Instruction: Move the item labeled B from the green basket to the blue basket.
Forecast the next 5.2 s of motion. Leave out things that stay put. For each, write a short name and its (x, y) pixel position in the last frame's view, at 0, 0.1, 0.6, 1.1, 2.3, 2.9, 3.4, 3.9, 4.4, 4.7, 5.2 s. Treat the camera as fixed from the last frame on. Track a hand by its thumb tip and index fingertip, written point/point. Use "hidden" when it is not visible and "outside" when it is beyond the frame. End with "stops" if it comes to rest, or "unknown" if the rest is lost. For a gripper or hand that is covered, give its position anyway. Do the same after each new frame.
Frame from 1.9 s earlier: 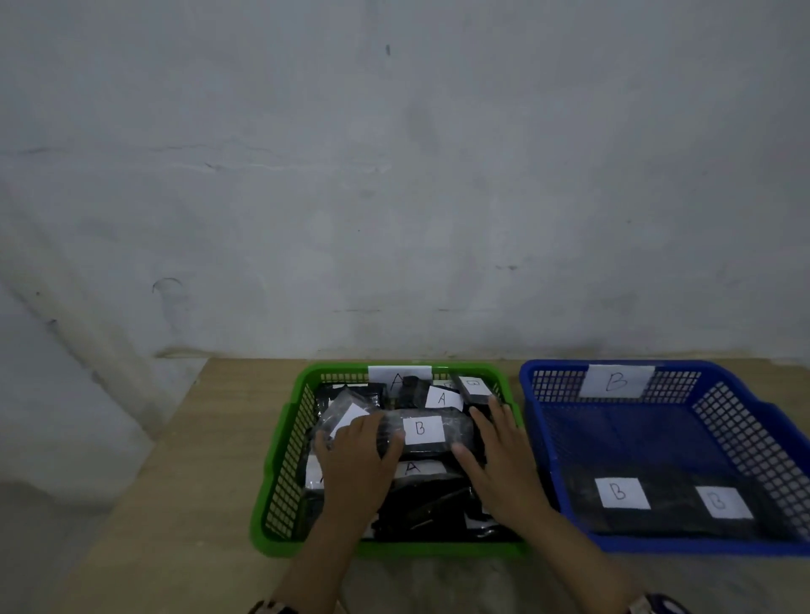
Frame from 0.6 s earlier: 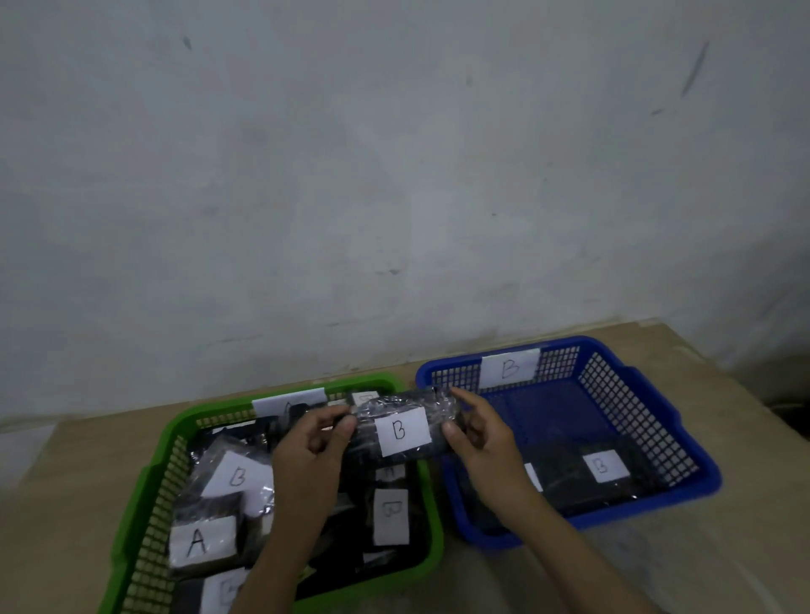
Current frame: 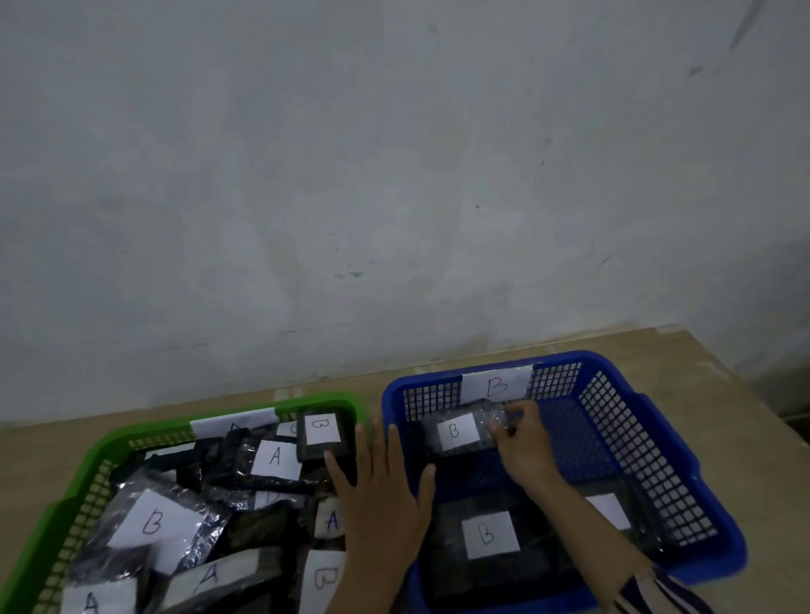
black wrapped packet labeled B: (462, 429) (454, 425) (442, 435) (454, 435) stops
flat plastic packet with large B label: (152, 525) (152, 525) (152, 525) (152, 525) (158, 498) (312, 492) (481, 485) (596, 484) (621, 511) (619, 518) (615, 520)
left hand: (426, 450)/(394, 444) (429, 452)/(398, 458) (437, 457)/(392, 423) (273, 491)/(258, 454) (96, 487)/(94, 478) (274, 488)/(261, 451) (436, 485)/(433, 459) (555, 468)/(569, 445) (578, 485)/(577, 464) (585, 500)/(581, 473) (573, 485)/(572, 447)
right hand: (494, 420)/(503, 410) (484, 418)/(492, 411) (459, 427)/(469, 411) (329, 496)/(348, 442) (207, 501)/(222, 450) (358, 472)/(372, 413) (536, 467)/(543, 423) (679, 471)/(689, 444) (698, 472)/(693, 441) (687, 470)/(696, 441) (669, 469)/(691, 441)

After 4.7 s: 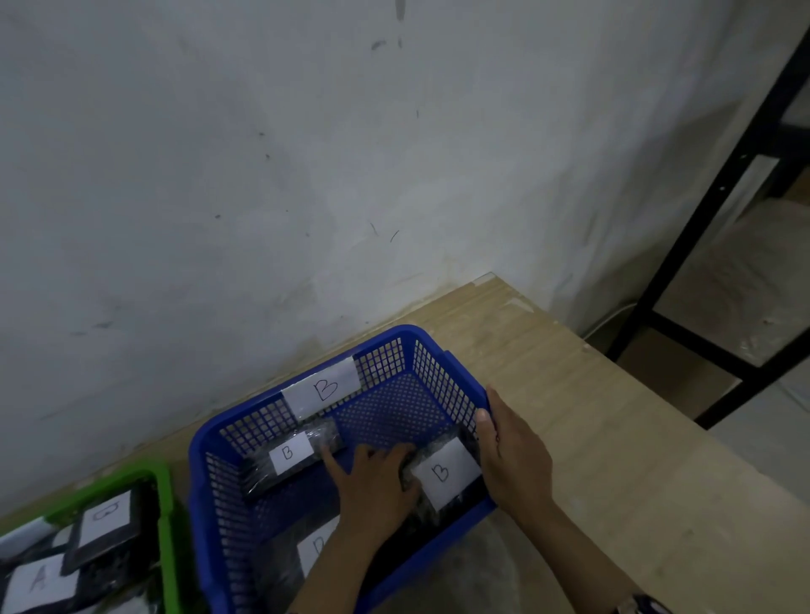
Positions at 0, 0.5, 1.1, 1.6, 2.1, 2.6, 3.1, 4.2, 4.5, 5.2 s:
small flat black packet labeled B: (104, 524) (104, 524) (104, 524) (99, 524) (69, 540) (215, 499) (292, 498) (290, 507) stops
long black packet labeled A: (40, 585) (40, 585) (40, 585) (40, 585) (40, 585) (40, 585) (40, 585) (42, 585) (73, 567) outside
left hand: (415, 468)/(412, 443) (394, 461)/(391, 425) outside/(44, 597) (45, 592)/(49, 544) outside (182, 499)/(176, 493) (216, 512)/(205, 473) outside outside outside
right hand: (479, 409)/(487, 379) (466, 414)/(485, 380) (219, 537)/(238, 477) (82, 526)/(139, 490) (97, 525)/(83, 500) (260, 471)/(251, 437) (308, 467)/(302, 457) (82, 585)/(105, 541) (77, 587)/(123, 498) (38, 590)/(7, 552)

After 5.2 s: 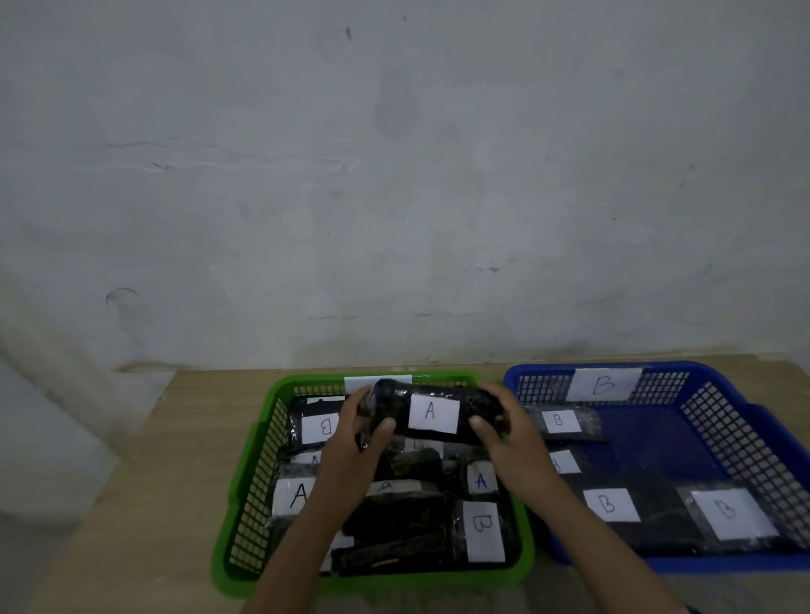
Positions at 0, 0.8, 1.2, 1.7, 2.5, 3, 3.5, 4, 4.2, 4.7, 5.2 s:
long black packet labeled A: (433, 413) (507, 430) (502, 435) (422, 444) (413, 430) stops
small black block labeled B: (482, 530) (484, 533) (403, 437) (370, 442) (522, 451) (650, 441) (669, 420) (685, 415) stops
left hand: (392, 418)/(376, 385) (491, 546)/(464, 474) (409, 433)/(397, 422) (366, 431)/(343, 399) (496, 437)/(498, 416) (642, 434)/(625, 404) (673, 413)/(649, 396) (673, 392)/(672, 410) (669, 390)/(667, 408) (554, 408)/(552, 407) (395, 387)/(388, 381)
right hand: (469, 414)/(470, 381) (538, 453)/(550, 420) (533, 459)/(544, 425) (455, 431)/(450, 403) (532, 449)/(532, 418) (668, 440)/(670, 415) (753, 417)/(757, 409) (740, 425)/(761, 397) (741, 427)/(767, 399) (624, 419)/(640, 385) (468, 391)/(468, 381)

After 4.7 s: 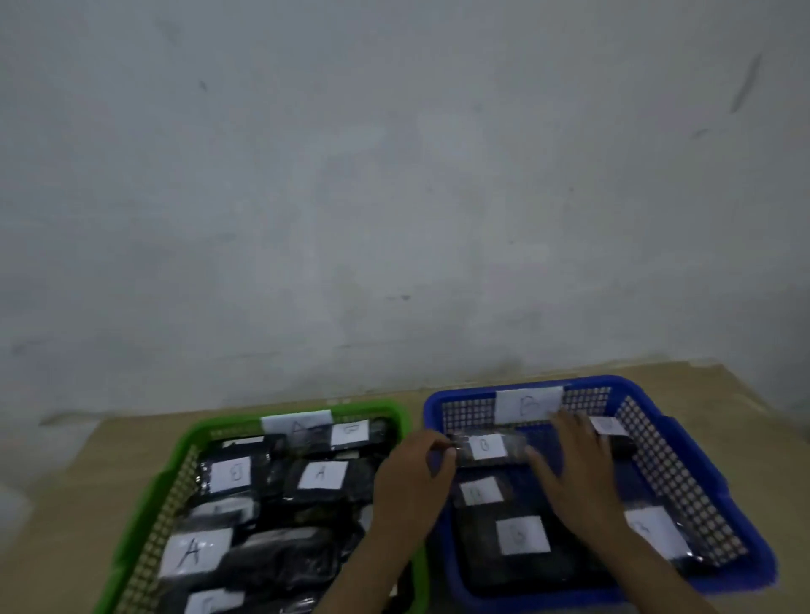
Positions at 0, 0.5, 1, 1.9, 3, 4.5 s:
slim black packet labeled B: (346, 434) (347, 434) (358, 437) (460, 426) (601, 474) (608, 474)
left hand: (447, 439)/(448, 437) (296, 426)/(293, 420) (332, 438)/(312, 426) (416, 432)/(417, 407) (577, 472)/(561, 460) (285, 461)/(274, 448)
right hand: (527, 443)/(546, 406) (374, 425)/(380, 413) (373, 408)/(383, 392) (491, 433)/(494, 397) (680, 472)/(702, 433) (331, 488)/(352, 443)

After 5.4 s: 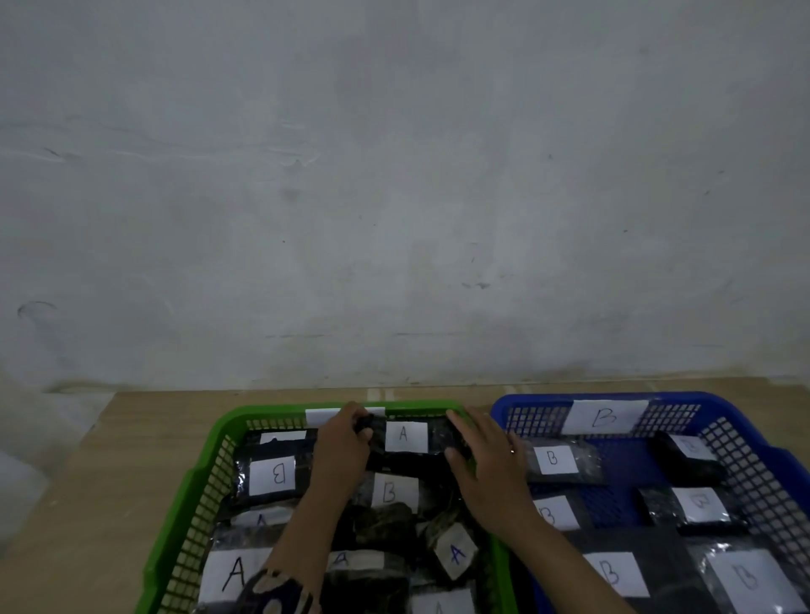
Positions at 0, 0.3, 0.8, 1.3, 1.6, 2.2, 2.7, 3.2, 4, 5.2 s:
long shiny black roll labeled B: (394, 491) (394, 491) (390, 494) (371, 461) (419, 462) (635, 461) (578, 487) (574, 497) (595, 502) (595, 502)
small dark bundle with blue A label: (452, 548) (452, 548) (452, 548) (452, 548) (452, 548) (452, 548) (452, 548) (452, 548) (452, 548) (455, 524)
small dark cube labeled A: (383, 523) (383, 523) (383, 523) (383, 523) (383, 523) (383, 523) (383, 523) (383, 523) (383, 523) (404, 532)
left hand: (364, 425)/(365, 416) (361, 419)/(357, 407) (348, 491)/(335, 462) (301, 454)/(297, 442) (337, 451)/(334, 438) (528, 480)/(509, 450) (578, 507)/(543, 445) (578, 505)/(539, 442) (378, 480)/(375, 454) (403, 549)/(389, 521)
right hand: (449, 440)/(447, 403) (432, 451)/(427, 443) (442, 480)/(435, 455) (445, 492)/(439, 461) (493, 453)/(504, 411) (738, 477)/(742, 449) (636, 464)/(644, 441) (635, 495)/(645, 464) (457, 502)/(449, 468) (457, 511)/(465, 498)

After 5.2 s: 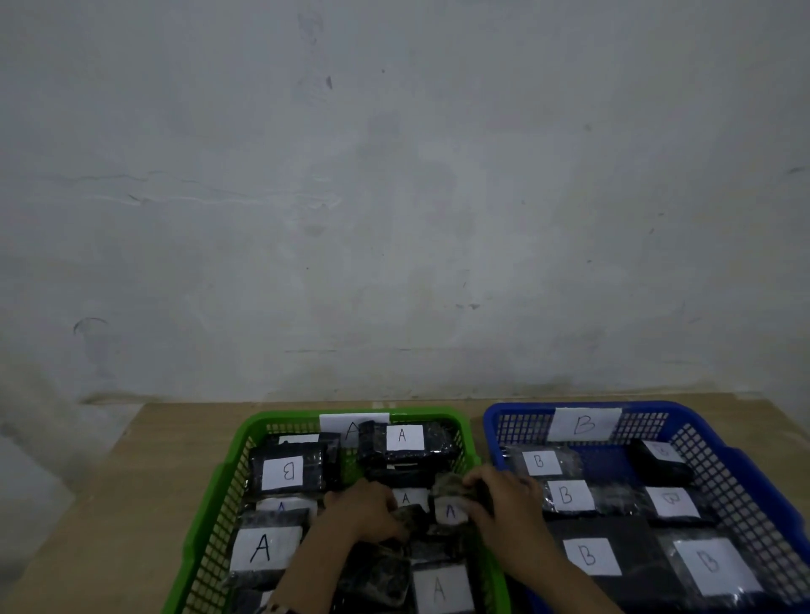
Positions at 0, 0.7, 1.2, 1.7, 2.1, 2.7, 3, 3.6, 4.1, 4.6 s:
small dark bundle with blue A label: (451, 505) (436, 486) (436, 493) stops
small dark cube labeled A: (406, 520) (375, 468) (403, 486) (395, 493) (395, 493) (395, 493) (395, 493) (395, 493) hidden hidden
wrapped block with long white A label: (377, 572) (377, 572) (377, 572) (377, 572) (359, 558) (351, 562) (339, 491) (349, 489) (408, 481) (426, 462)
small flat black packet labeled A: (442, 589) (442, 589) (442, 589) (442, 589) (442, 589) (442, 589) (442, 589) (463, 527) (496, 492) (482, 492)
left hand: (406, 533)/(394, 512) (382, 480)/(375, 437) (390, 502)/(393, 470) (358, 476)/(357, 467) (333, 531)/(331, 525) (348, 586)/(341, 528) (339, 508)/(322, 463) (348, 511)/(330, 468) (400, 492)/(383, 447) (410, 471)/(392, 423)
right hand: (452, 494)/(459, 483) (441, 464)/(442, 453) (451, 549)/(447, 509) (460, 493)/(447, 467) (395, 553)/(401, 523) (379, 572)/(389, 538) (446, 510)/(437, 487) (461, 503)/(467, 501) (506, 474)/(507, 467) (493, 472)/(491, 467)

